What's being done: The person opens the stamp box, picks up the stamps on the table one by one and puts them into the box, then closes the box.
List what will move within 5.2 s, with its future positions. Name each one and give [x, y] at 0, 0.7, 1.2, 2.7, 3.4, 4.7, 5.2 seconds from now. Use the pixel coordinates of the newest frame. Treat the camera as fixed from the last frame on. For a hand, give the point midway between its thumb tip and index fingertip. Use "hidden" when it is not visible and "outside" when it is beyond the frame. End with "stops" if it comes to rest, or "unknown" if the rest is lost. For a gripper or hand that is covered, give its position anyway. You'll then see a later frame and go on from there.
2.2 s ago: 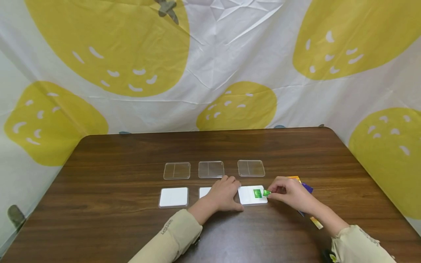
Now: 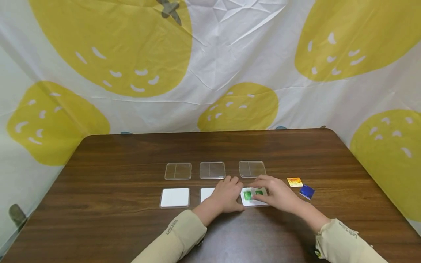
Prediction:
left hand: [243, 195] [243, 194] [222, 188] [206, 194] [206, 193] unknown
right hand: [250, 189] [269, 184] [280, 183] [320, 211] [318, 212] [317, 213] [315, 214]

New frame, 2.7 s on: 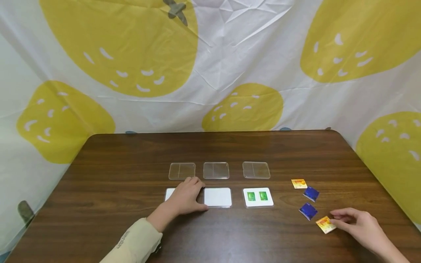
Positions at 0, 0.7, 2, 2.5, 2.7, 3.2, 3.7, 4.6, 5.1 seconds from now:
orange and yellow stamp: [326, 224] [325, 224] [324, 227] [322, 228] [319, 227] [294, 214] [258, 195] [226, 196] [224, 195]
right hand: [325, 213] [323, 215] [321, 215] [320, 216] [318, 214] [294, 201] [259, 185] [225, 186] [223, 185]

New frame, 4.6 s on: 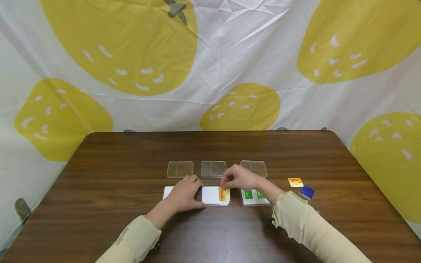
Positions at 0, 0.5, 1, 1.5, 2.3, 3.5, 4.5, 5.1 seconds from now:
right hand: [223, 185] [221, 184] [220, 185] [219, 186] [219, 184] [273, 170] [296, 178] [296, 179]

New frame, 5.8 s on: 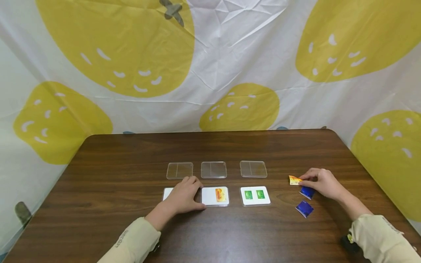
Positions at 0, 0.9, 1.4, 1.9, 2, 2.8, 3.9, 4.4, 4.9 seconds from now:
orange and yellow stamp: [295, 180] [292, 183] [290, 179] [264, 179] [254, 180] [217, 188] [210, 194] stops
right hand: [296, 179] [295, 177] [293, 174] [268, 174] [259, 175] [222, 180] [213, 185] stops

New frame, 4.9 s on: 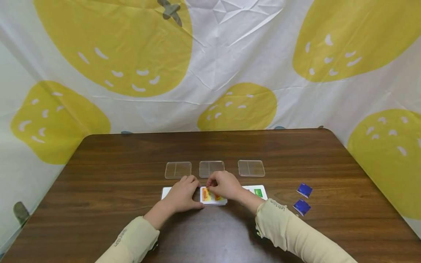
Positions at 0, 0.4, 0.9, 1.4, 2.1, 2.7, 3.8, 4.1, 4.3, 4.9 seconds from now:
left hand: [205, 193] [205, 193] [205, 193] [204, 192] [177, 192] [166, 193] stops
right hand: [211, 185] [211, 184] [224, 175] [252, 180] [293, 186] [304, 200] [303, 202] [304, 202] stops

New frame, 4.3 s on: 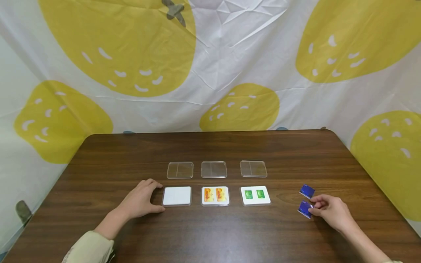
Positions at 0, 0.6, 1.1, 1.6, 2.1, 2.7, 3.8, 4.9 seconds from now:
dark blue stamp: [305, 210] [305, 209] [304, 208] [305, 209] [303, 207] [256, 190] [186, 187] [182, 194]
right hand: [307, 203] [308, 202] [303, 207] [307, 206] [307, 202] [263, 185] [197, 179] [191, 184]

